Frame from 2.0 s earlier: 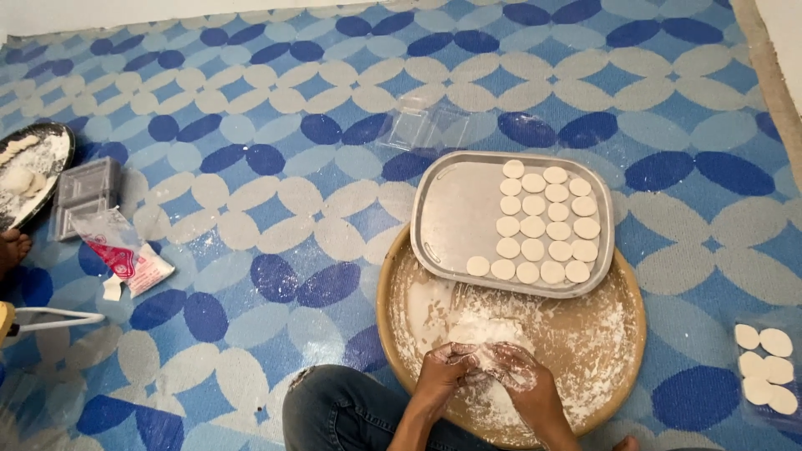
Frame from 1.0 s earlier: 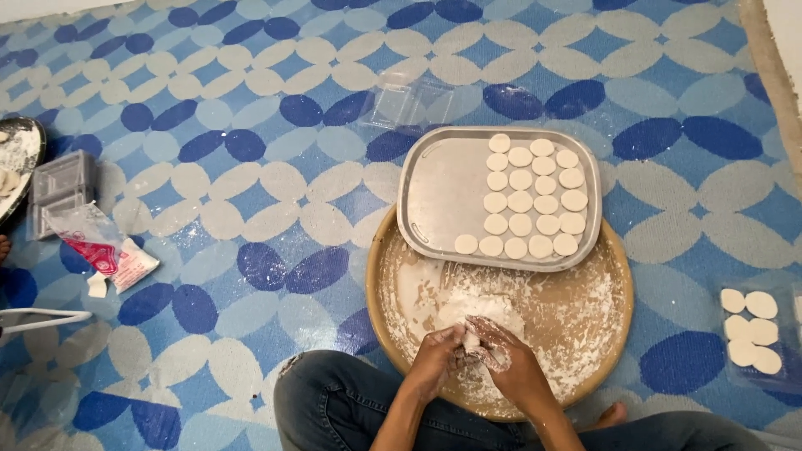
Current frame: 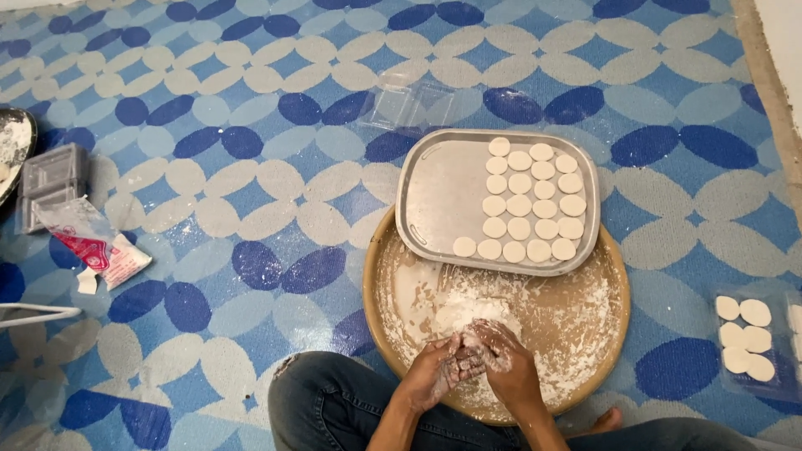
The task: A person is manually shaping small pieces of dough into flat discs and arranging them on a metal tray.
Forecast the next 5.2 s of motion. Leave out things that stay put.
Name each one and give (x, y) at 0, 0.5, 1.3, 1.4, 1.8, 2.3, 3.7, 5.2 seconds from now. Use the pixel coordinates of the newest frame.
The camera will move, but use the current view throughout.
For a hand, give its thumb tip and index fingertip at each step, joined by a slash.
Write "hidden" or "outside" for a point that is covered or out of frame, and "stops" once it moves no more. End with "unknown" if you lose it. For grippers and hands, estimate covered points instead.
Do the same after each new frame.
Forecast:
small white dough piece: (470, 340) (463, 336) (475, 348) (480, 345) (476, 343) (475, 338) (468, 357) (461, 345)
left hand: (455, 339)/(468, 341) (454, 328)/(462, 332) (479, 355)/(480, 345) (475, 342)/(477, 349) (466, 333)/(482, 344) (478, 349)/(479, 341) (469, 354)/(462, 315) (464, 352)/(461, 319)
right hand: (480, 362)/(476, 333) (495, 382)/(475, 325) (491, 364)/(494, 340) (499, 367)/(505, 347) (484, 363)/(484, 331) (492, 377)/(490, 341) (472, 373)/(472, 340) (484, 383)/(490, 342)

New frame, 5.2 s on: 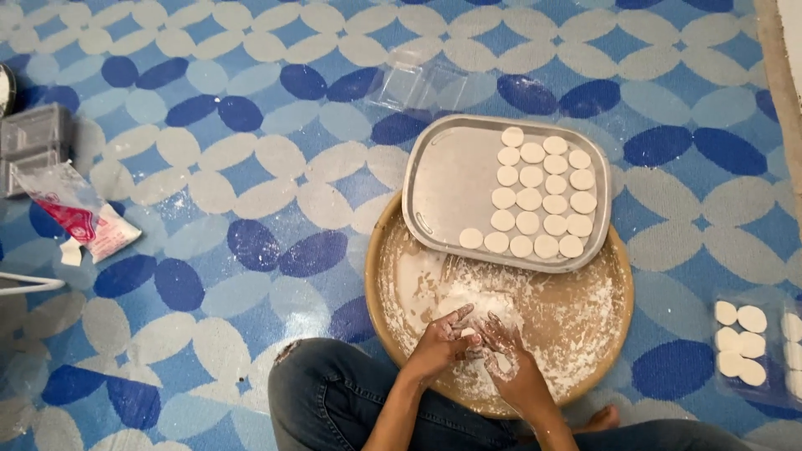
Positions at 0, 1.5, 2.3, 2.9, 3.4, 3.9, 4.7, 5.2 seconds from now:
small white dough piece: (471, 336) (478, 349) (472, 348) (490, 341) (486, 341) (479, 349) (489, 350) (466, 333)
left hand: (478, 343)/(473, 310) (470, 339)/(481, 322) (481, 353)/(473, 314) (458, 336)/(469, 322) (475, 343)/(481, 333) (477, 352)/(482, 341) (481, 365)/(489, 349) (466, 338)/(467, 327)
right hand: (491, 373)/(497, 333) (495, 367)/(488, 342) (483, 372)/(476, 331) (494, 368)/(494, 331) (488, 362)/(488, 330) (487, 368)/(485, 334) (491, 364)/(488, 333) (477, 366)/(479, 324)

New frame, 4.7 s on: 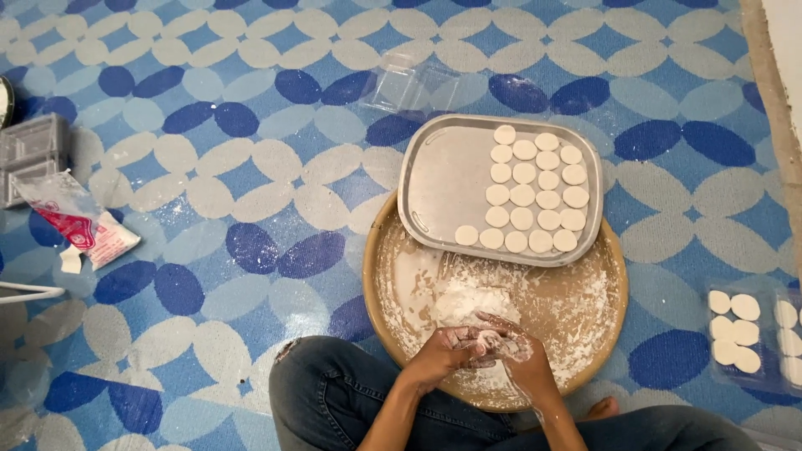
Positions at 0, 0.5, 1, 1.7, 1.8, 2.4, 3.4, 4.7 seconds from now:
small white dough piece: (489, 338) (466, 323) (479, 335) (467, 331) (464, 331) (469, 338) (472, 336) (463, 334)
left hand: (480, 352)/(489, 337) (466, 327)/(467, 317) (465, 335)/(475, 319) (461, 330)/(464, 311) (463, 335)/(463, 316) (469, 342)/(465, 317) (466, 334)/(471, 307) (471, 347)/(469, 318)
right hand: (491, 352)/(487, 322) (477, 354)/(478, 313) (484, 359)/(475, 317) (481, 360)/(483, 316) (484, 355)/(477, 325) (478, 358)/(478, 324) (492, 364)/(483, 321) (487, 373)/(469, 331)

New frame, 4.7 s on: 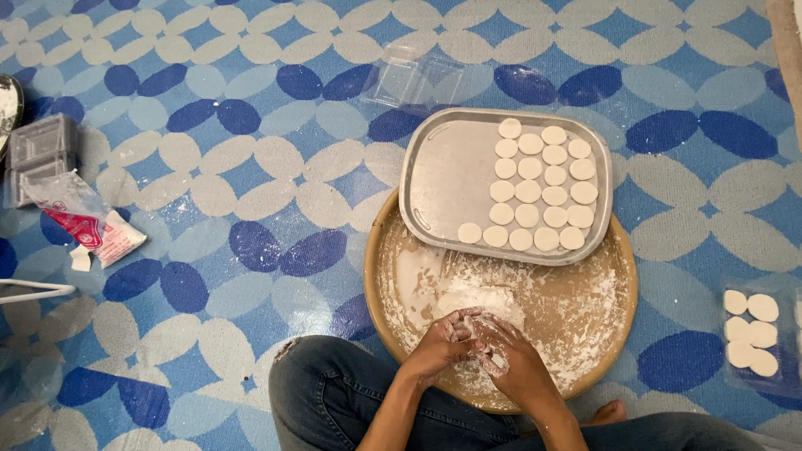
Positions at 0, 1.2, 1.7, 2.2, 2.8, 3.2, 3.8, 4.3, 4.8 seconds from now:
left hand: (478, 345)/(478, 315) (474, 328)/(478, 317) (476, 327)/(474, 318) (479, 337)/(482, 318) (476, 336)/(482, 308) (471, 330)/(475, 306) (471, 330)/(483, 309) (478, 337)/(478, 316) (468, 338)/(475, 300)
right hand: (495, 371)/(477, 328) (488, 345)/(487, 314) (488, 343)/(485, 316) (481, 352)/(487, 306) (487, 348)/(487, 327) (484, 357)/(481, 317) (494, 350)/(495, 333) (486, 367)/(486, 318) (491, 362)/(474, 332)

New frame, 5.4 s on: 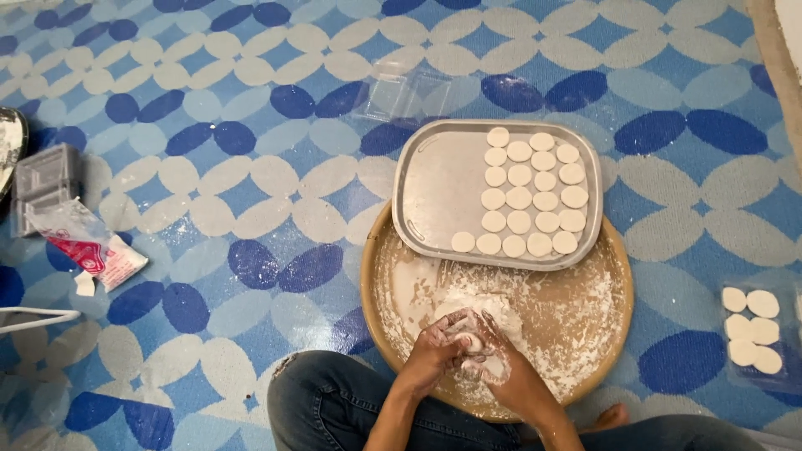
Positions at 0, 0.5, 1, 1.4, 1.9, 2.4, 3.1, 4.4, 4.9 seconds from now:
small white dough piece: (467, 342) (466, 341) (466, 343) (464, 346) (463, 338) (466, 346) (478, 343) (468, 331) (496, 349)
left hand: (466, 344)/(466, 316) (460, 344)/(468, 320) (464, 351)/(465, 337) (453, 343)/(450, 328) (454, 338)/(459, 326) (468, 351)/(464, 314) (445, 323)/(476, 330) (445, 312)/(480, 322) (489, 329)/(507, 308)
right hand: (480, 371)/(480, 323) (487, 368)/(478, 334) (485, 379)/(470, 334) (479, 369)/(470, 329) (479, 374)/(477, 323) (495, 381)/(471, 340) (498, 375)/(488, 335) (523, 348)/(534, 297) (534, 347)/(539, 305)

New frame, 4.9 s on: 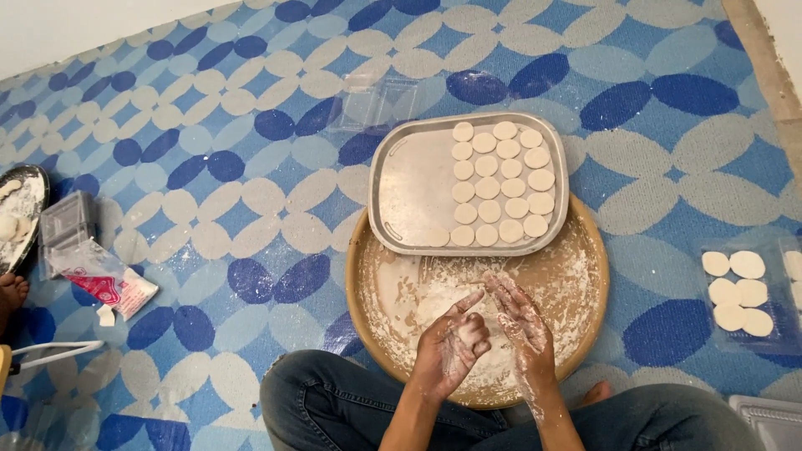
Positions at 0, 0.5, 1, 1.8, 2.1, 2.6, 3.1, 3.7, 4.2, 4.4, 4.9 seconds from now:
small white dough piece: (467, 332) (467, 356) (461, 358) (451, 362) (454, 363) (458, 364) (448, 365) (463, 360) (469, 354) (461, 350) (467, 353)
left hand: (457, 314)/(477, 292) (435, 319)/(492, 311) (419, 307)/(467, 291) (435, 312)/(466, 300) (430, 319)/(464, 297) (436, 319)/(479, 312) (426, 317)/(465, 297) (422, 313)/(467, 292) (462, 324)/(488, 311) (439, 320)/(478, 303) (428, 310)/(478, 297)
right hand: (502, 326)/(505, 285) (474, 331)/(459, 281) (447, 339)/(441, 289) (445, 348)/(431, 284) (426, 360)/(413, 299) (449, 315)/(437, 264) (438, 339)/(425, 291) (467, 311)/(454, 275) (470, 323)/(473, 277) (442, 326)/(432, 264) (461, 315)/(445, 258)

